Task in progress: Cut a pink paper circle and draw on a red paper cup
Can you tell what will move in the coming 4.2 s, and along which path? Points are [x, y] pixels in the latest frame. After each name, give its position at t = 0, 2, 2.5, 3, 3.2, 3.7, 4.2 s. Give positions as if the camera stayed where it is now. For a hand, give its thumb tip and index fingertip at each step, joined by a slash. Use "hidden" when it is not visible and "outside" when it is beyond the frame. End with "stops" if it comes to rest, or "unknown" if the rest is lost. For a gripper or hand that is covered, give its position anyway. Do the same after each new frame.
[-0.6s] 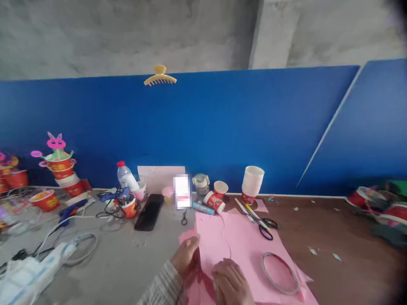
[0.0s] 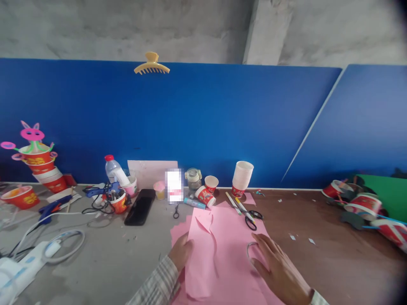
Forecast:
pink paper sheet: hidden [206, 249] [207, 249] [223, 262] [218, 259] [217, 256] hidden
thin tape ring: [261, 258] [271, 241] stops
black-handled scissors: [248, 215] [248, 215] [248, 215] [248, 214] [249, 215] [243, 224] [234, 239]
right hand: [252, 261]/[249, 237] [202, 264]/[198, 238] [210, 286]/[205, 252] [250, 207]/[251, 206] [247, 208]/[246, 207] unknown

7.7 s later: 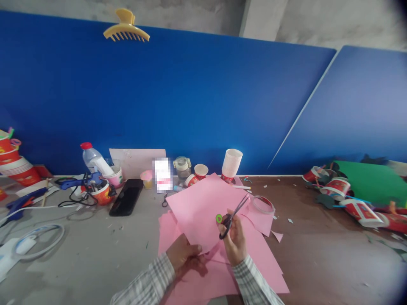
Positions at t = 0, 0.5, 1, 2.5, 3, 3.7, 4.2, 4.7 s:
pink paper sheet: [203, 212] [207, 208] hidden [212, 203] [212, 203] [212, 203] [206, 213] [218, 223]
black-handled scissors: [231, 218] [231, 218] [231, 218] hidden hidden [238, 216] [239, 217] [258, 221]
left hand: [206, 252]/[207, 241] [200, 235]/[199, 243] unknown

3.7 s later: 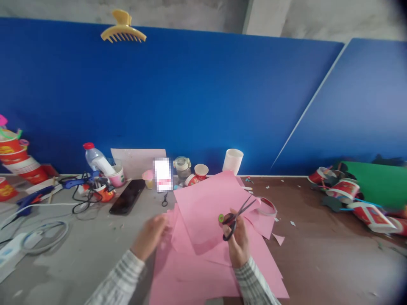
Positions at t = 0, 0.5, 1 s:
pink paper sheet: [209, 208] [205, 214] [216, 224]
black-handled scissors: [236, 218] [237, 219] [257, 224]
left hand: [168, 211]/[166, 215] [204, 234]/[208, 232] [212, 244]/[212, 245]
right hand: [225, 226]/[231, 212] [232, 225]/[233, 212] [251, 229]/[253, 213]

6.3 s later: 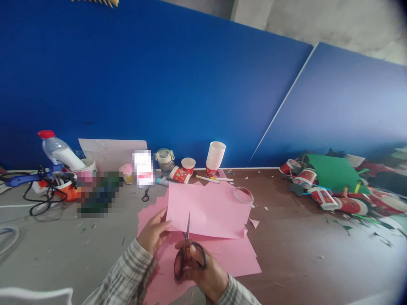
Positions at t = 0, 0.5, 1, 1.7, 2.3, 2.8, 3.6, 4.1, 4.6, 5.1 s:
pink paper sheet: [207, 210] [200, 212] [194, 226] stops
thin tape ring: [243, 196] [243, 196] [243, 196] [243, 196] [239, 192] [239, 181] [176, 246] [175, 255] [174, 257] [173, 260]
black-handled scissors: [188, 246] [204, 223] [194, 217] [215, 199] stops
right hand: [191, 250]/[178, 248] [199, 232]/[197, 221] [198, 230]/[196, 215] [216, 205]/[215, 199] [233, 190]/[232, 188] [243, 191]/[237, 192] [176, 263]/[176, 230] [176, 275]/[172, 243] unknown

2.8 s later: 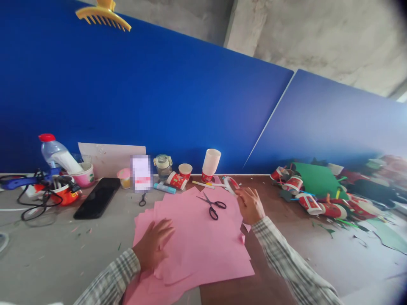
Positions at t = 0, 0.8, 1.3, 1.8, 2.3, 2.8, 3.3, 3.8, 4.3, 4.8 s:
thin tape ring: [233, 186] [175, 246] [174, 255] [173, 257] [172, 259] [176, 251] [176, 253] [176, 253] [174, 256] [173, 256]
left hand: [166, 254]/[174, 229] [161, 244]/[170, 226] [162, 246]/[170, 226] [160, 247]/[170, 226] [160, 247]/[170, 226] [161, 246]/[170, 226] [159, 247]/[171, 226] [160, 248]/[171, 226] [160, 248]/[171, 227] [165, 246]/[171, 227]
right hand: [236, 196]/[231, 196] [173, 266]/[173, 233] [173, 278]/[169, 245] unknown

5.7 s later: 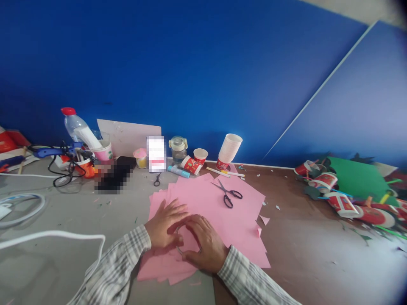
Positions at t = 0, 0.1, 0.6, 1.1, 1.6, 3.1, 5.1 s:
thin tape ring: [187, 240] [187, 241] [189, 239] [190, 239] [191, 239] [196, 240] hidden
blue glue stick: [179, 171] [179, 171] [179, 171] [179, 171] [179, 171] [179, 171] [196, 195]
left hand: [185, 242]/[190, 214] [185, 251]/[192, 213] [185, 250]/[192, 217] [186, 249]/[192, 217] [185, 244]/[192, 216] [197, 262]/[198, 227] unknown
right hand: [181, 256]/[182, 227] [180, 257]/[183, 223] [199, 254]/[201, 223] [196, 258]/[195, 222] [196, 257]/[195, 223] [194, 256]/[193, 226] [198, 197]/[193, 199]

